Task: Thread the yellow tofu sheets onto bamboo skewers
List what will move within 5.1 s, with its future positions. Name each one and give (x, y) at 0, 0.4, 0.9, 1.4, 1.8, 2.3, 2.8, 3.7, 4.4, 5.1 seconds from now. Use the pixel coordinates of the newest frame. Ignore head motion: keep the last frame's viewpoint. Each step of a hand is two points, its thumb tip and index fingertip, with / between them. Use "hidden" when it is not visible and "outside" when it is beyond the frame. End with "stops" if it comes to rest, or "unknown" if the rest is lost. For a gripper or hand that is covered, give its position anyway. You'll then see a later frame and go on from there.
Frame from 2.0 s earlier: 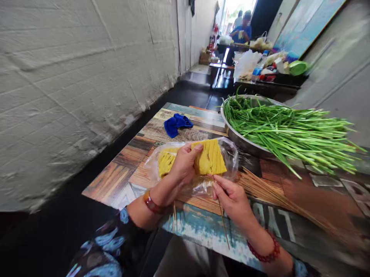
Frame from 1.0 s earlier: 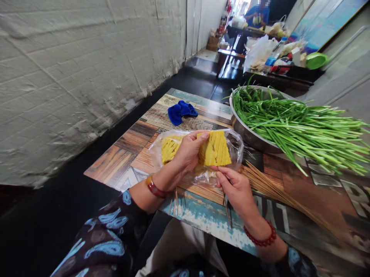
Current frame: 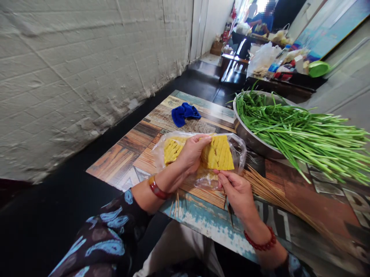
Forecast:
yellow tofu sheet on bamboo skewer: (219, 154) (219, 155) (220, 156) (212, 144) (215, 142) (220, 148) (228, 143) (233, 147) (228, 150) (234, 150)
left hand: (215, 139)/(212, 139) (216, 140)/(213, 142) (219, 140)/(215, 143) (213, 133)/(211, 129) (215, 135)/(216, 133) (220, 141)/(222, 138) (206, 125)/(223, 135) (124, 131)/(146, 135) (172, 160)/(174, 154) (182, 177)/(176, 185)
right hand: (218, 174)/(213, 175) (216, 173)/(215, 180) (218, 173)/(220, 177) (217, 178)/(213, 179) (217, 175)/(215, 178) (219, 172)/(216, 175) (229, 172)/(224, 171) (234, 179)/(232, 174) (231, 182)/(228, 178) (237, 182)/(232, 179)

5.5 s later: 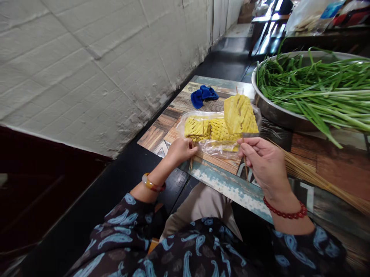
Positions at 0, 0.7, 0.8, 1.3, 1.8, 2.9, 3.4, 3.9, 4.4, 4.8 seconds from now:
yellow tofu sheet on bamboo skewer: (240, 115) (239, 116) (237, 117) (236, 117) (235, 119) (218, 125) stops
stack of skewered tofu sheets: (197, 128) (196, 129) (196, 129) (196, 128) (197, 128) (188, 123) stops
left hand: (196, 148)/(191, 152) (188, 139)/(186, 143) (189, 136)/(186, 140) (191, 129)/(188, 132) (191, 138)/(189, 142) (198, 119)/(198, 117) (218, 124)/(219, 119) (218, 123)/(217, 118) stops
right hand: (241, 144)/(238, 143) (240, 146)/(237, 144) (239, 146)/(238, 144) (238, 146)/(237, 144) (238, 146)/(235, 145) (225, 151)/(223, 152) (225, 153)/(222, 154) (226, 154)/(220, 147) (226, 153)/(219, 148) (225, 153)/(218, 149)

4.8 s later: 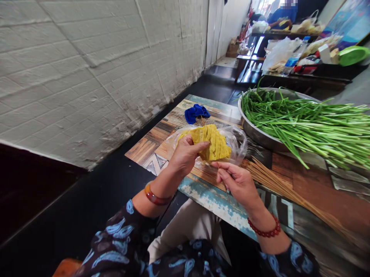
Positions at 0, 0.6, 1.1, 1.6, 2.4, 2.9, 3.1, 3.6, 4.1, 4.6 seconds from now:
yellow tofu sheet on bamboo skewer: (212, 144) (208, 143) (213, 136) (219, 135) (218, 136) (215, 139) (208, 145) (194, 156) (186, 146) (180, 144)
left hand: (213, 144)/(211, 135) (197, 134)/(201, 132) (195, 128)/(205, 127) (192, 128)/(201, 128) (161, 130)/(169, 131) (182, 145)/(180, 130) (180, 140)/(183, 131) (185, 121)/(183, 126) (184, 125)/(185, 128) (182, 126)/(184, 129)
right hand: (218, 170)/(210, 165) (214, 171)/(210, 166) (224, 165)/(220, 163) (225, 164)/(221, 163) (222, 169)/(219, 166) (222, 169)/(221, 165) (218, 170)/(216, 168) (207, 177)/(207, 176) (192, 166)/(197, 165) (181, 161)/(188, 161)

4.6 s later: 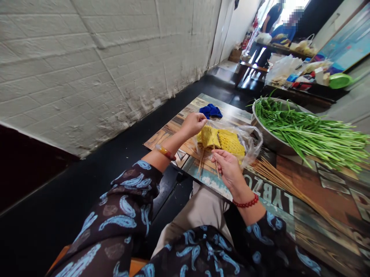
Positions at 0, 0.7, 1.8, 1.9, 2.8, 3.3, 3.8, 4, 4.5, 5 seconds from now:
yellow tofu sheet on bamboo skewer: (210, 137) (235, 137) (249, 137) (249, 136) (247, 136) (237, 149) (213, 139) (210, 133) (209, 135) (208, 135)
left hand: (206, 121)/(207, 124) (230, 127)/(227, 129) (254, 132)/(254, 132) (254, 132)/(253, 132) (251, 126)/(249, 129) (208, 133)/(204, 114) (204, 119)/(204, 124) stops
right hand: (213, 152)/(213, 153) (241, 165)/(238, 163) (249, 155)/(246, 152) (250, 156)/(246, 151) (251, 154)/(247, 153) (246, 172)/(240, 171) (215, 151)/(215, 154) (209, 141)/(210, 144) (208, 150)/(206, 149) (200, 150)/(201, 152)

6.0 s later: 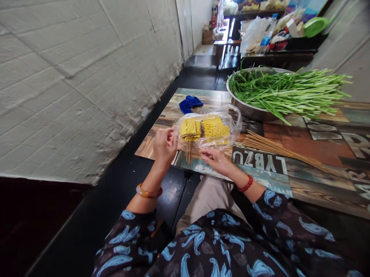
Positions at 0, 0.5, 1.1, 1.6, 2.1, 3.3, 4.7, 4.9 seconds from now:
yellow tofu sheet on bamboo skewer: hidden hidden hidden (192, 138) (191, 136) (197, 133) stops
right hand: (201, 157)/(197, 155) (201, 148)/(195, 147) (201, 149)/(198, 151) (191, 151)/(188, 155) (186, 151)/(190, 152) (204, 163)/(204, 163) (207, 164)/(204, 165) (206, 165)/(203, 166)

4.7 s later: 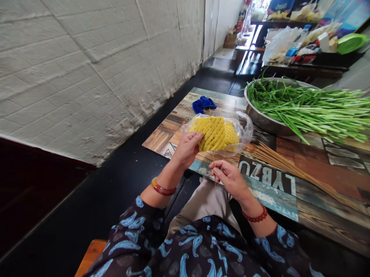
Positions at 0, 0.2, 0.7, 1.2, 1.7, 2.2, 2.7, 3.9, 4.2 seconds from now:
yellow tofu sheet on bamboo skewer: (210, 134) (211, 134) (211, 134) (212, 134) (212, 134) (213, 135) (221, 136) (200, 128) (196, 128)
left hand: (207, 135)/(208, 136) (207, 135)/(206, 137) (208, 135)/(205, 139) (209, 135)/(210, 138) (209, 135)/(209, 138) (209, 134)/(208, 139) (193, 125)/(192, 123) (191, 115)/(189, 121) (190, 116)/(190, 121)
right hand: (213, 168)/(209, 168) (212, 169)/(209, 169) (211, 169)/(210, 170) (212, 168)/(210, 170) (212, 168)/(211, 170) (212, 168)/(211, 169) (217, 164)/(216, 167) (203, 150)/(202, 151) (195, 149)/(196, 150)

